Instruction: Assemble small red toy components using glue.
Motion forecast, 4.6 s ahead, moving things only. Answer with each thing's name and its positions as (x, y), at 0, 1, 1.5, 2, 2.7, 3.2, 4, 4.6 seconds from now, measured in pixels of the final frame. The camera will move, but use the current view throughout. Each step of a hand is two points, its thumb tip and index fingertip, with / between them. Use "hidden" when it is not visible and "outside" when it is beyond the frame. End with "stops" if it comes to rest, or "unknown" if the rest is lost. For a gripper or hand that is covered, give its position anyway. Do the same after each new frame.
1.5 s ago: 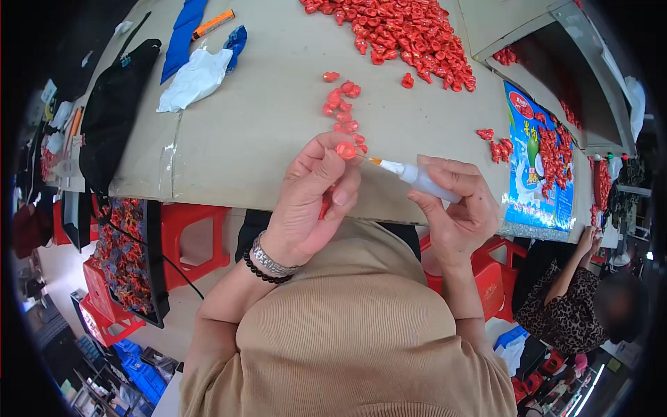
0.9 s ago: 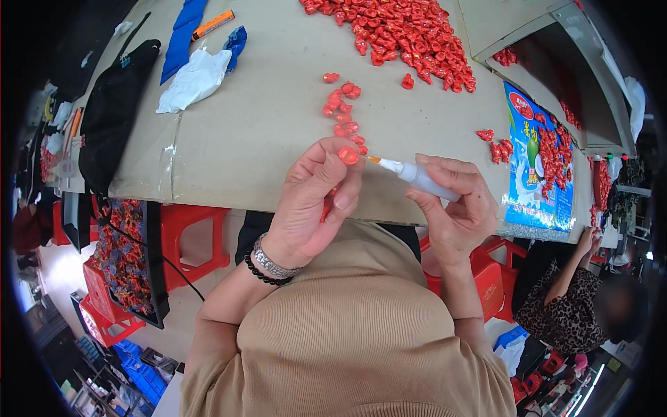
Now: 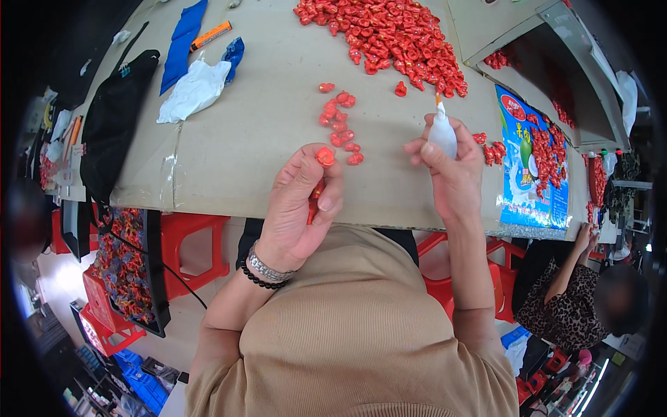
white glue bottle with orange nozzle: (442, 133) (375, 103) (413, 110) (421, 117) (422, 120) (425, 125) (426, 132) (429, 131)
small red toy piece: (325, 156) (350, 152) (353, 143) stops
left hand: (307, 154)/(329, 158) (339, 151)/(349, 151) (338, 144)/(350, 146) (335, 143)/(348, 147) (330, 146)/(345, 151) stops
right hand: (421, 144)/(430, 118) (365, 112)/(360, 97) (407, 117)/(408, 106) (412, 123)/(407, 108) (415, 134)/(422, 121) (416, 135)/(416, 121) (416, 136)/(422, 129) (414, 135)/(421, 130)

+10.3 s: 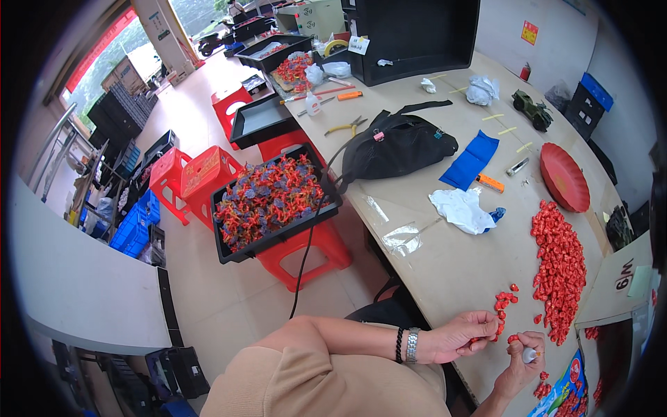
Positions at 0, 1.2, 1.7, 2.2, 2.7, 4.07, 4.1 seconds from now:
white glue bottle with orange nozzle: (529, 355) (532, 362) (521, 351) (520, 350) (510, 355) (509, 368) (509, 368)
small red toy piece: (499, 328) (501, 332) (498, 323) (499, 335) (495, 340) (504, 341) (504, 341)
small red toy piece: (513, 339) (517, 347) (504, 333) (505, 336) (500, 341) (509, 347) (509, 348)
left hand: (496, 322)/(494, 329) (496, 328)/(498, 330) (489, 321)/(493, 324) (492, 332)/(493, 331) (489, 339)/(491, 338) stops
right hand: (511, 339)/(518, 341) (515, 347)/(522, 345) (503, 337)/(508, 334) (503, 338)/(507, 334) (494, 341)/(498, 341) (498, 349)/(507, 347) (498, 349)/(507, 347)

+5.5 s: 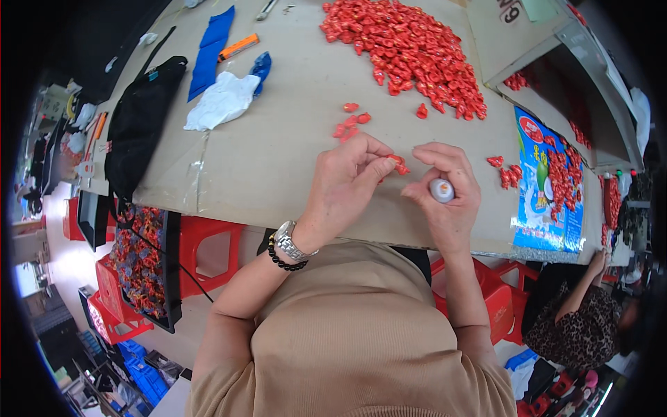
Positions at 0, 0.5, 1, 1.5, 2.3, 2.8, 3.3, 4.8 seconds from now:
white glue bottle with orange nozzle: (442, 190) (486, 184) (509, 183) (450, 181) (438, 187) (442, 190) (424, 192) (425, 194)
small red toy piece: (395, 161) (460, 166) (480, 169) stops
small red toy piece: (401, 169) (471, 168) (485, 172) stops
small red toy piece: hidden (376, 181) (379, 168) (363, 169) (362, 170) (356, 167) (361, 175) (356, 172)
small red toy piece: hidden (357, 199) (342, 205) (341, 215) (335, 218) (333, 214) (337, 219) hidden
left hand: (387, 158)/(386, 156) (388, 154)/(396, 149) (369, 171)/(384, 154) (339, 152)/(371, 165) (342, 161)/(365, 162) (346, 167)/(358, 157) (353, 176)/(363, 164) (351, 175)/(352, 161)
right hand: (409, 180)/(420, 159) (464, 173)/(470, 163) (487, 169)/(495, 158) (442, 190)/(450, 164) (430, 196)/(446, 178) (432, 199)/(450, 183) (421, 202)/(432, 189) (428, 201)/(435, 191)

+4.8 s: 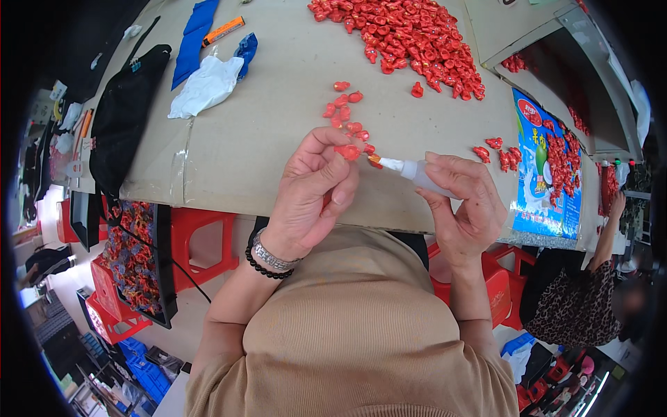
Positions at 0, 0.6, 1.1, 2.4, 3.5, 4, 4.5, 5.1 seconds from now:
white glue bottle with orange nozzle: (422, 174) (418, 177) (422, 173) (422, 170) (446, 153) (398, 166) (435, 163) (421, 172)
small red toy piece: (348, 152) (347, 152) (347, 152) (353, 158) (346, 153) (303, 133) (344, 152) (355, 158)
small red toy piece: (375, 162) (375, 162) (375, 162) (375, 162) (375, 162) (375, 160) (388, 155) (369, 160)
small red toy piece: hidden hidden hidden (329, 204) (322, 201) (288, 187) (320, 202) hidden
left hand: (343, 156)/(343, 141) (342, 153)/(344, 142) (343, 157)/(343, 142) (342, 154)/(353, 148) (332, 150)/(347, 145) (289, 133)/(304, 126) (328, 148)/(343, 144) (348, 157)/(354, 146)
right hand: (425, 182)/(434, 171) (424, 183)/(429, 172) (421, 183)/(432, 169) (416, 181)/(431, 164) (428, 166)/(449, 130) (385, 169)/(392, 156) (392, 160)/(397, 153) (378, 166)/(384, 156)

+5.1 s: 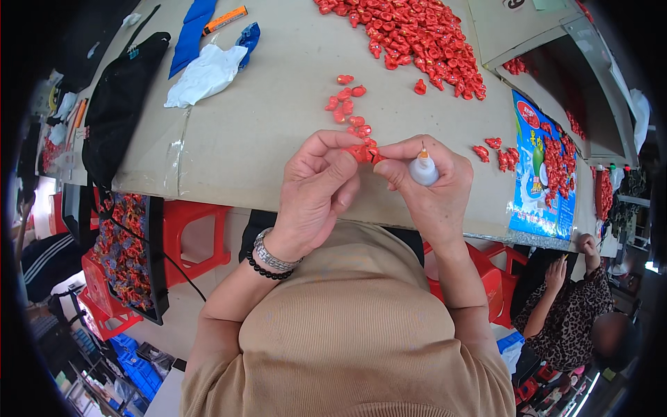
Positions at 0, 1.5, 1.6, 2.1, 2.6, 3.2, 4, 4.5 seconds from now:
white glue bottle with orange nozzle: (423, 169) (409, 180) (403, 181) (419, 187) stops
small red toy piece: (357, 153) (364, 161) (360, 162) (381, 172) stops
small red toy piece: (373, 155) (371, 162) (365, 163) (376, 179) (382, 174) stops
left hand: (351, 151)/(357, 141) (348, 145)/(352, 168) (348, 147)/(350, 168) (370, 153)/(368, 176) (374, 154)/(365, 176) stops
right hand: (380, 162)/(386, 151) (377, 171)/(381, 164) (372, 170)/(381, 166) (390, 173)/(399, 179) (387, 177)/(392, 172) stops

